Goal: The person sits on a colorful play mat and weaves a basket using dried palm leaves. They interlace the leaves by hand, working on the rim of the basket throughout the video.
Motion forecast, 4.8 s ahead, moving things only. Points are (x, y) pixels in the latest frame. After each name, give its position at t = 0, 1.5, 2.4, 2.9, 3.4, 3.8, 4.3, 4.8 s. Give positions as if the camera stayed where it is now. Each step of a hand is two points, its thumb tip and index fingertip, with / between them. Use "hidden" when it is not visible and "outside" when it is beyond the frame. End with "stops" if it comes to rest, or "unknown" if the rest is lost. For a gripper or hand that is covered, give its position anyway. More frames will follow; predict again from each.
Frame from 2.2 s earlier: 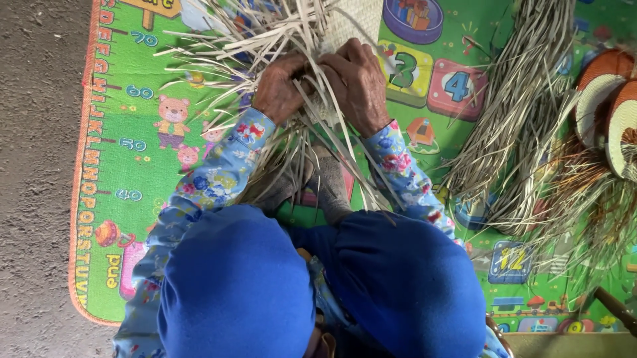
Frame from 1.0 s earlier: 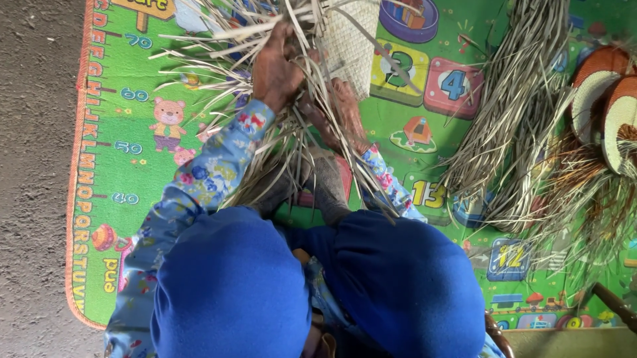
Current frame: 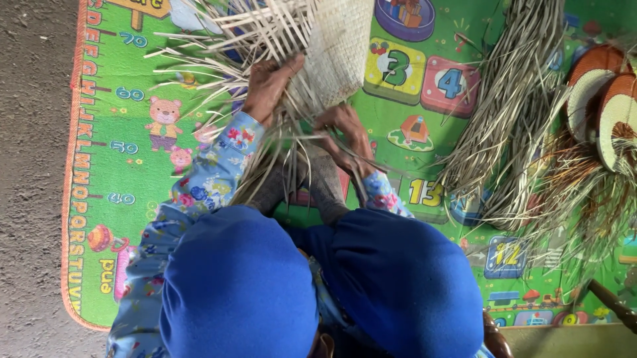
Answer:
partly woven palm leaf basket: (317, 54) (320, 51) (314, 61) (320, 60) (322, 57) (324, 53) (329, 55) (331, 55)
left hand: (301, 59)/(283, 90) (309, 59)/(311, 65) (272, 74)/(269, 67) (297, 83)/(283, 105) (299, 84)/(310, 85) (299, 86)/(306, 84) (300, 87)/(315, 80) (294, 82)/(310, 77)
right hand: (318, 133)/(319, 131) (298, 65)/(301, 69) (315, 61)/(316, 54) (336, 62)/(336, 57) (317, 68)/(311, 59) (313, 79)/(313, 67) (311, 68)/(312, 69) (306, 69)/(305, 63)

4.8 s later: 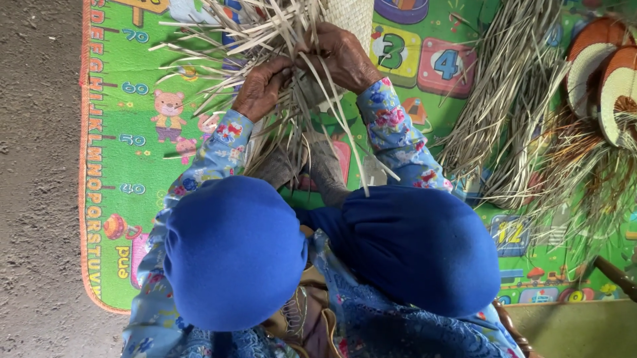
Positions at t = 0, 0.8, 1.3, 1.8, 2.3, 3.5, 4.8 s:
left hand: (285, 71)/(301, 66) (291, 63)/(290, 70) (294, 65)/(291, 66) (291, 56)/(296, 71) (293, 59)/(303, 64) (291, 62)/(296, 64) (294, 55)/(296, 60)
right hand: (295, 57)/(294, 51) (290, 55)/(289, 52) (295, 52)/(291, 48) (297, 80)/(294, 64) (293, 44)/(290, 41) (302, 48)/(302, 46) (305, 50)/(309, 47)

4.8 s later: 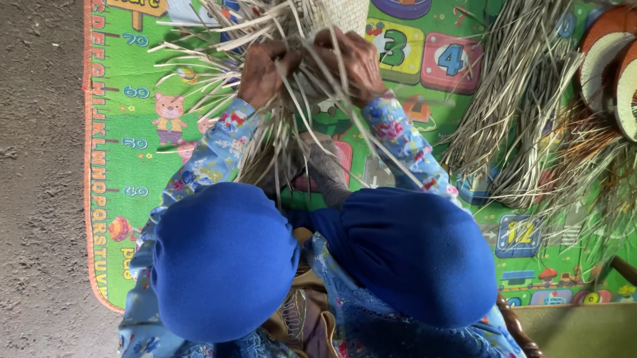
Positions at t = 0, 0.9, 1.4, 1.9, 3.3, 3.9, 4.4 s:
partly woven palm leaf basket: (318, 42) (320, 43) (321, 44) (321, 46) (322, 51) (323, 55) (320, 47)
left hand: (299, 54)/(301, 59) (295, 57)/(300, 53) (310, 53)/(305, 60) (315, 61)/(315, 53) (308, 40)/(291, 64) (296, 73)/(286, 92) (298, 71)/(298, 91)
right hand: (310, 49)/(314, 46) (315, 48)/(317, 51) (307, 95)/(298, 54) (314, 55)/(307, 39) (320, 48)/(321, 42) (328, 53)/(319, 42) (309, 64)/(303, 61)

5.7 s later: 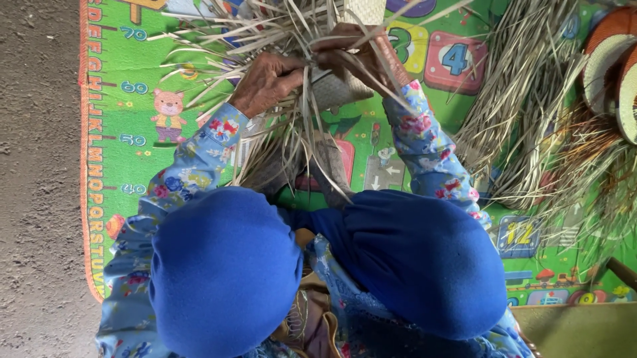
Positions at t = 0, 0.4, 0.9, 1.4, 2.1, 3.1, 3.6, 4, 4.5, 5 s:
left hand: (313, 70)/(324, 76) (307, 72)/(312, 82) (309, 67)/(302, 64) (306, 64)/(310, 71) (307, 61)/(305, 74) (313, 66)/(317, 67) (311, 56)/(284, 80) (310, 68)/(294, 85) (322, 67)/(324, 56) (311, 66)/(318, 54)
right hand: (342, 40)/(323, 50) (307, 61)/(306, 54) (309, 66)/(310, 58) (312, 77)/(306, 64) (310, 70)/(310, 62) (310, 54)/(312, 46) (327, 78)/(325, 63) (319, 44)/(333, 41) (320, 46)/(317, 47) (330, 43)/(323, 52)

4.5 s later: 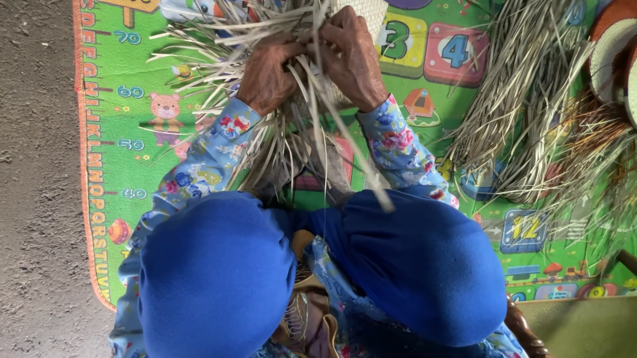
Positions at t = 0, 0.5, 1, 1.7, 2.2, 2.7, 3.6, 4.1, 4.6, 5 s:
partly woven palm leaf basket: (326, 52) (325, 52) (328, 49) (328, 49) (330, 49) (328, 54) (318, 41) stops
left hand: (318, 61)/(321, 50) (308, 61)/(315, 48) (293, 72)/(316, 44) (307, 65)/(312, 57) (317, 53)/(296, 58) (306, 10)/(287, 28) (308, 55)/(280, 53) (312, 64)/(316, 59) (311, 59)/(296, 32) (311, 50)/(310, 54)
right hand: (316, 40)/(313, 41) (326, 36)/(319, 46) (308, 50)/(312, 49) (321, 60)/(326, 63) (305, 117)/(301, 89) (315, 127)/(304, 111) (316, 124)/(306, 107) (317, 62)/(310, 48) (312, 55)/(307, 47) (300, 41)/(305, 53)

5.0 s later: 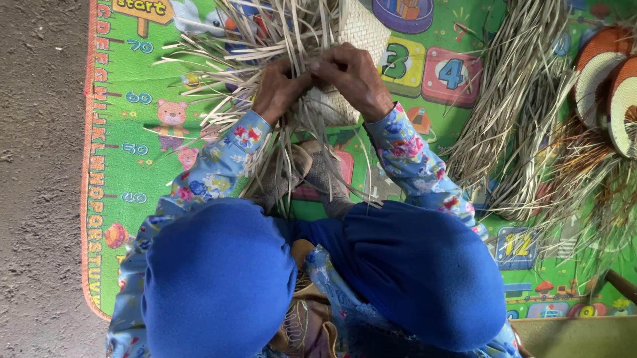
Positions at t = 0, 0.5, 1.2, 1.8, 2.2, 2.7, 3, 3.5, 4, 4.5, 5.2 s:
partly woven palm leaf basket: (328, 58) (328, 61) (327, 67) stops
left hand: (318, 69)/(317, 73) (310, 55)/(287, 80) (289, 81)/(273, 97) (290, 85)/(292, 98) (291, 83)/(297, 86) (296, 83)/(292, 96) (298, 83)/(301, 93) (295, 85)/(289, 97) (294, 86)/(286, 102) (301, 83)/(311, 86) (303, 83)/(302, 92)
right hand: (311, 62)/(314, 73) (321, 67)/(321, 63) (326, 79)/(325, 63) (306, 81)/(302, 78) (308, 72)/(316, 65) (309, 76)/(309, 72) (309, 89)/(308, 75) (327, 74)/(334, 59) (317, 81)/(321, 59) (304, 77)/(306, 73) (307, 83)/(316, 87)

